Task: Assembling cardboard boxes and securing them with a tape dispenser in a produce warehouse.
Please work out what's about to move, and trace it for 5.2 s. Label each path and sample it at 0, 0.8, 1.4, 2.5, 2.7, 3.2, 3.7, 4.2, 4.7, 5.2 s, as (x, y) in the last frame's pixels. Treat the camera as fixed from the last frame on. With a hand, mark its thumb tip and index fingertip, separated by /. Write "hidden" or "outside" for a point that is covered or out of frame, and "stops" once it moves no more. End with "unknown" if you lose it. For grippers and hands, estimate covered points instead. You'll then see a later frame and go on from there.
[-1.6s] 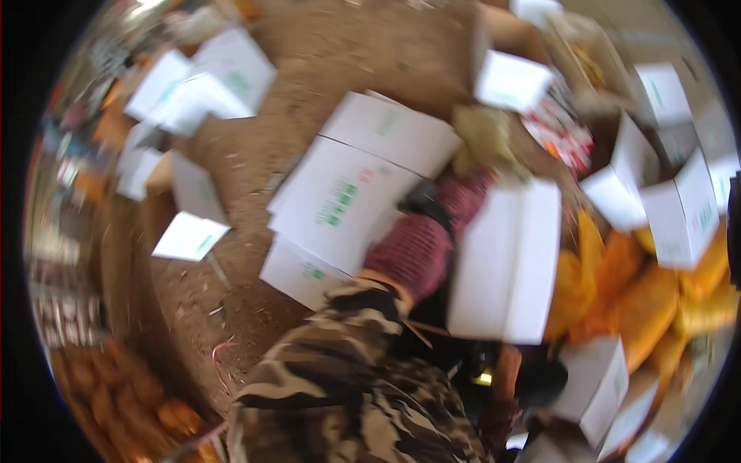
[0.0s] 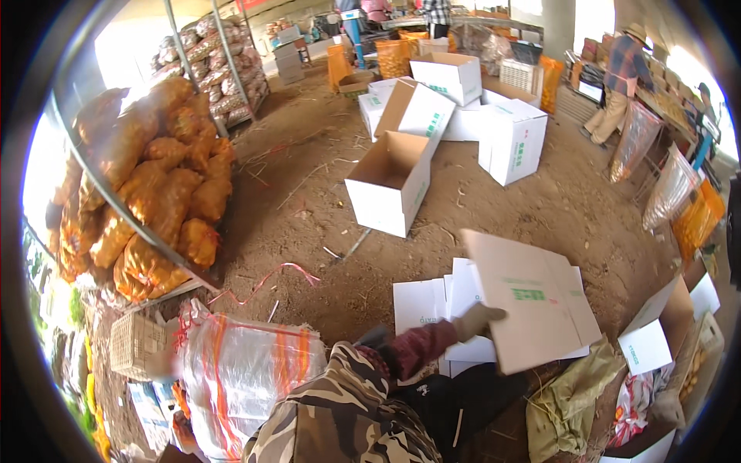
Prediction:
handheld tape dispenser: hidden (570, 453) outside (597, 440) outside outside outside outside outside (561, 460)
white cardboard potato box: (530, 299) (551, 423) (555, 440) (549, 370) (545, 434) (542, 429) (539, 434) (539, 433) (534, 439) (514, 434)
left hand: (505, 319)/(508, 319) (603, 428)/(599, 408) (572, 423)/(595, 399) (496, 425)/(503, 411) (576, 448)/(594, 425) (575, 440)/(576, 425) outside/(545, 447) (590, 406)/(601, 388) (603, 399)/(600, 392) (587, 402)/(581, 390)
right hand: outside (551, 461)/(558, 454) outside (570, 462)/(573, 461) outside outside outside (538, 448)/(552, 447) outside/(558, 462) outside

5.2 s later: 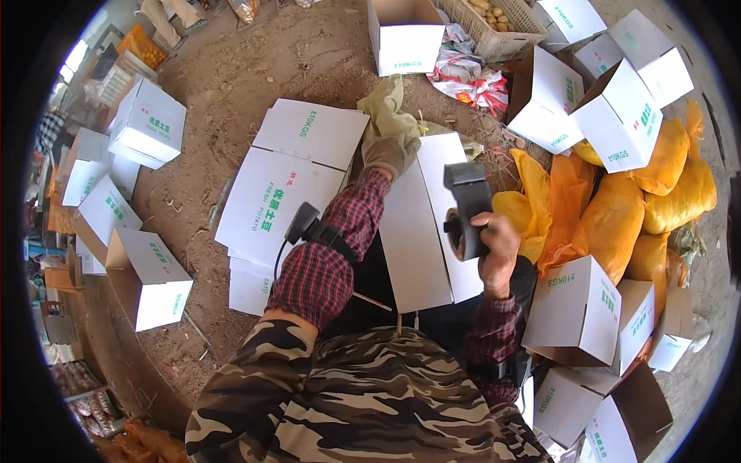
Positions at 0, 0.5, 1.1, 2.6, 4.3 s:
handheld tape dispenser: (467, 208) (447, 231) (447, 228) (452, 213) (441, 218)
white cardboard potato box: (426, 226) (429, 220) (432, 221) (437, 223) (315, 119)
left hand: (422, 142)/(405, 143) (430, 183)/(424, 175) (424, 172)/(421, 176) (413, 134)/(410, 138) (216, 59)/(207, 58)
right hand: (487, 232)/(475, 223) (454, 258)/(447, 257) (464, 259)/(457, 256) (468, 231)/(458, 227) (439, 200)/(430, 198)

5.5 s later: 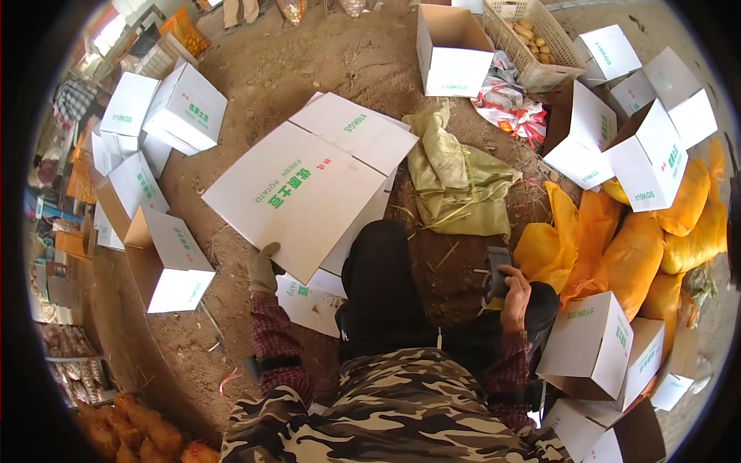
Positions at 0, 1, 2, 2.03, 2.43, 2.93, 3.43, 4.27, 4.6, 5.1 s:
handheld tape dispenser: (498, 275) (536, 238) (573, 211) (565, 213) (555, 214) (560, 216) (570, 217) (522, 209) (536, 211) (521, 253)
white cardboard potato box: (310, 183) (478, 218) (470, 226) (468, 227) (448, 216) (438, 208) (459, 225) (449, 228) (473, 237) (463, 248)
left hand: (272, 243)/(276, 238) (466, 254)/(462, 232) (439, 248)/(445, 200) (434, 256)/(440, 212) (479, 330)/(486, 284) (477, 265)/(464, 248) (513, 190)/(502, 192) (407, 118)/(407, 102) (502, 168)/(485, 144) (489, 171)/(470, 154)
right hand: (510, 279)/(499, 270) (525, 251)/(516, 240) (559, 226)/(558, 222) (551, 225)/(550, 221) (537, 219)/(538, 213) (538, 218)/(543, 210) (546, 222)/(547, 216) (493, 227)/(497, 214) (518, 235)/(513, 226) (530, 279)/(522, 269)

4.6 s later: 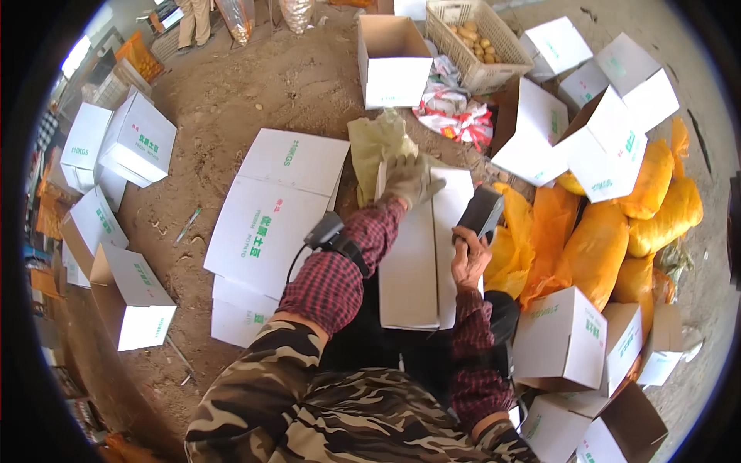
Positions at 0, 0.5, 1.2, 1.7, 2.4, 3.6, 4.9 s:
handheld tape dispenser: (479, 215) (464, 262) (441, 281) (443, 261) (424, 245) (291, 233) (460, 308)
white cardboard potato box: (426, 245) (421, 257) (422, 254) (420, 253) (402, 248) (175, 115) (96, 118)
white cardboard potato box: (276, 211) (276, 211) (276, 211) (276, 211) (276, 211) (276, 211) (261, 228)
left hand: (441, 175)/(423, 152) (428, 180)/(408, 165) (437, 242)/(439, 252) (430, 172)/(418, 174) (386, 142)/(381, 133) (87, 110)/(85, 107) (233, 295)/(234, 297)
right hand: (462, 242)/(456, 233) (477, 287)/(467, 278) (444, 312)/(439, 309) (455, 287)/(445, 282) (442, 267)/(431, 263) (313, 235)/(298, 241) (470, 316)/(463, 307)

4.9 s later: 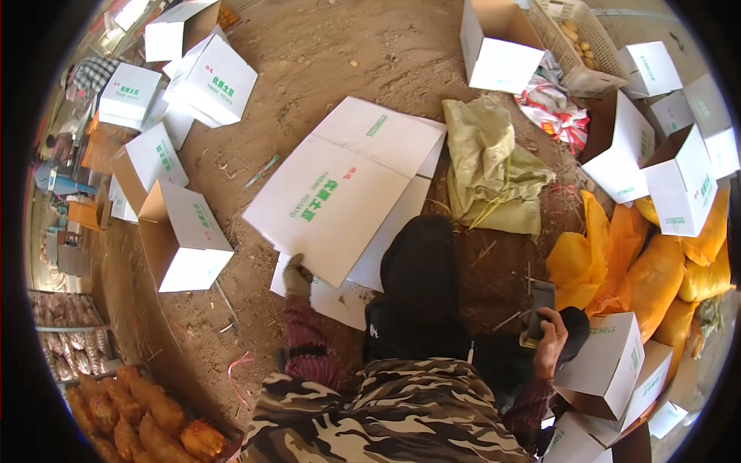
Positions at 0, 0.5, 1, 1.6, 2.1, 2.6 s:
handheld tape dispenser: (540, 313) (566, 275) (582, 239) (569, 261) (612, 245) (608, 247)
white cardboard potato box: (342, 188) (372, 195) (523, 220) (516, 235) (529, 239) (515, 231)
left hand: (301, 252)/(301, 254) (363, 261)/(366, 264) (487, 292)/(484, 277) (527, 188)/(512, 150) (475, 278)/(484, 224) (504, 347)/(499, 321)
right hand: (547, 322)/(541, 312) (571, 289)/(565, 275) (578, 249)/(566, 239) (547, 283)/(547, 268) (597, 253)/(595, 244) (588, 252)/(588, 244)

